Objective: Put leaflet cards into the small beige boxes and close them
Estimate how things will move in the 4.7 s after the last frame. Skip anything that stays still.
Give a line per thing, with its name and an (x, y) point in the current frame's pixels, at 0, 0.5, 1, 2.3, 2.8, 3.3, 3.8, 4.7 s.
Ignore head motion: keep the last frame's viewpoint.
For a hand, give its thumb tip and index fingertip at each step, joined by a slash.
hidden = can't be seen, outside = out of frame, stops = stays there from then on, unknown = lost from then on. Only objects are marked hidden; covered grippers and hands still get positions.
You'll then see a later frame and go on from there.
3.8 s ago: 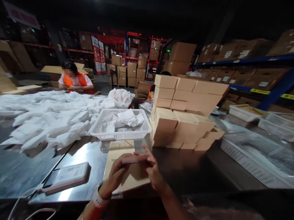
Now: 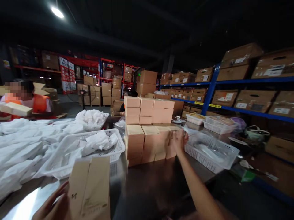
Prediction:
right hand: (172, 129)/(175, 127) outside/(120, 197) outside (118, 201)/(122, 189) (104, 198)/(97, 199) (123, 182)/(121, 188) (146, 204)/(146, 205) outside

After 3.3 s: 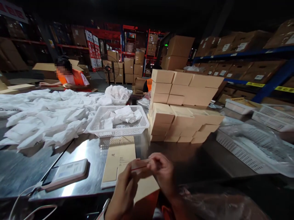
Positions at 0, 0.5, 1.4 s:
small beige box: (145, 193) (138, 195) (130, 198)
left hand: (138, 172)/(141, 163) (129, 175)/(132, 165) (126, 188)/(128, 187)
right hand: (153, 156)/(150, 160) (170, 177)/(169, 177) (136, 195)/(134, 183)

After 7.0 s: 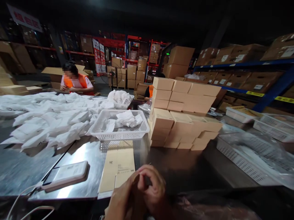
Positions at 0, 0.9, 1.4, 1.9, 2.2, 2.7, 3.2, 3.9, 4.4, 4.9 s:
small beige box: (136, 202) (130, 199) (130, 198) (125, 175) (125, 172) (127, 171) (127, 173) (127, 175) (125, 168) (126, 161)
small beige box: (118, 165) (118, 165) (118, 165) (118, 165) (118, 165) (118, 165) (118, 165) (118, 165) (122, 174) (125, 180)
left hand: (138, 191)/(139, 173) (132, 186)/(133, 171) unknown
right hand: (146, 173)/(143, 177) (132, 177)/(127, 171) (133, 172)/(127, 175) unknown

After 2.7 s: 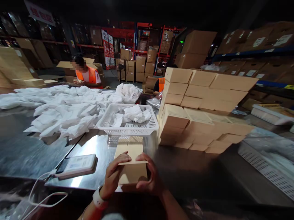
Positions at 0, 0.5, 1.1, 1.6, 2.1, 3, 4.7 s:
small beige box: (133, 173) (133, 175) (133, 176) (131, 167) (132, 164) (180, 108) (174, 108)
small beige box: (129, 148) (129, 148) (129, 148) (129, 173) (129, 189) (132, 219) (125, 211)
left hand: (122, 167)/(129, 163) (131, 182)/(132, 176) (126, 185)/(132, 180) (119, 156)/(119, 150) (120, 158)/(120, 156) (120, 178)/(123, 162) (119, 184)/(123, 169)
right hand: (139, 190)/(139, 158) (136, 189)/(136, 176) (130, 189)/(131, 180) (131, 169)/(124, 144) (141, 149)/(140, 136) (148, 166)/(146, 157) (170, 117)/(171, 107)

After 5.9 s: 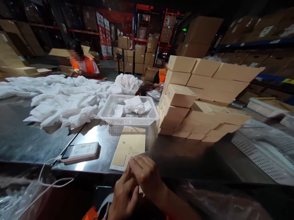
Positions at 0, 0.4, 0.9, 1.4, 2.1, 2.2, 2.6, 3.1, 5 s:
small beige box: (138, 196) (144, 192) (145, 190) (140, 185) (138, 186) (138, 185) (139, 184) (138, 183) (109, 148)
left hand: (137, 185)/(143, 180) (136, 184)/(142, 181) (137, 180)/(143, 182) (134, 183)/(136, 170) (131, 175)/(132, 167) (132, 175)/(136, 169) (135, 178)/(139, 174) (135, 177)/(139, 175) (94, 164)/(99, 154)
right hand: (132, 163)/(130, 170) (136, 160)/(132, 161) (144, 155)/(141, 160) (181, 174)/(182, 175) (143, 185)/(144, 165) (143, 183)/(143, 168) (144, 181)/(144, 173) (143, 182)/(141, 177) (141, 141)/(136, 139)

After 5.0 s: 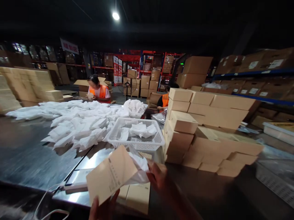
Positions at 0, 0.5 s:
small beige box: (112, 175) (144, 179)
left hand: (95, 194)/(101, 182) (128, 196)/(114, 176)
right hand: (146, 167)/(141, 165) (157, 193)/(179, 178)

